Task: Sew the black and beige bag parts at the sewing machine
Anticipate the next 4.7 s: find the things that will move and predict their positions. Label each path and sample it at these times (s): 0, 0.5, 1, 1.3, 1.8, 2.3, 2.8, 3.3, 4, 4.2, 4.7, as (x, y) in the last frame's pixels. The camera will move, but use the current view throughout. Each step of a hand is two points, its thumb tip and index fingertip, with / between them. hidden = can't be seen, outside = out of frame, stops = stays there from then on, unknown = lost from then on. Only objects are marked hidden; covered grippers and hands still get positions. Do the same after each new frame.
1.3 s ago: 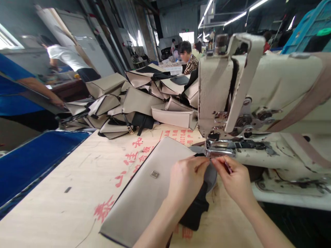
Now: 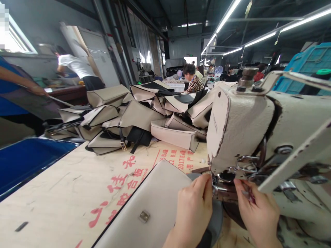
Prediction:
red-handled thread snips: (249, 196) (236, 199) (232, 196) (238, 195) (246, 193) (247, 193) (246, 193) stops
thin black sewing thread: (213, 177) (216, 186) (217, 186) (217, 182) (212, 176) stops
left hand: (210, 183)/(214, 184) (216, 191)/(219, 195) (212, 193)/(220, 189) (212, 187)/(218, 187) (208, 184)/(213, 185) (209, 185)/(214, 188) (208, 184)/(213, 186) (209, 185)/(213, 187) stops
right hand: (238, 187)/(241, 183) (225, 197)/(221, 191) (225, 193)/(221, 189) (228, 192)/(226, 189) (233, 188)/(238, 190) (233, 189)/(239, 192) (232, 187)/(237, 191) (232, 187)/(238, 190) (231, 187)/(238, 190) (231, 187)/(237, 190) (229, 187)/(235, 188)

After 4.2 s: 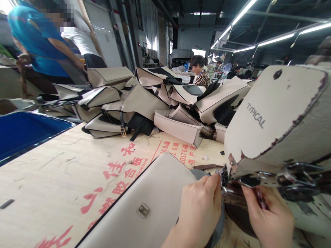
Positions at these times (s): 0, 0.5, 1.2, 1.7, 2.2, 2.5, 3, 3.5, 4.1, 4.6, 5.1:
red-handled thread snips: (261, 198) (259, 199) (226, 190) (252, 206) (292, 230) (256, 198) (248, 196) (248, 198) (250, 207) (250, 198) (251, 199)
thin black sewing thread: (221, 176) (223, 175) (220, 171) (229, 186) (242, 209) (225, 190) (222, 191) (222, 191) (224, 187) (223, 181) (222, 185)
left hand: (219, 184)/(222, 188) (220, 184)/(224, 188) (212, 187)/(225, 177) unknown
right hand: (246, 190)/(248, 193) (241, 189)/(246, 190) (238, 190)/(231, 180) unknown

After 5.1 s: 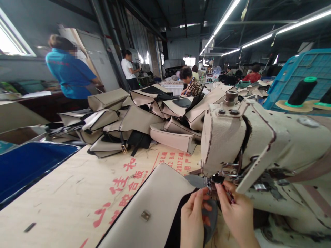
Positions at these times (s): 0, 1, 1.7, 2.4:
red-handled thread snips: (230, 196) (216, 195) (212, 203) (213, 196)
thin black sewing thread: (208, 187) (205, 194) (206, 200) (206, 193)
left hand: (203, 190)/(208, 191) (207, 196)/(207, 192) (209, 205)/(209, 194) (207, 210)/(211, 192)
right hand: (219, 188)/(220, 185) (213, 196)/(218, 184) (212, 213)/(212, 199) (211, 195)/(213, 195)

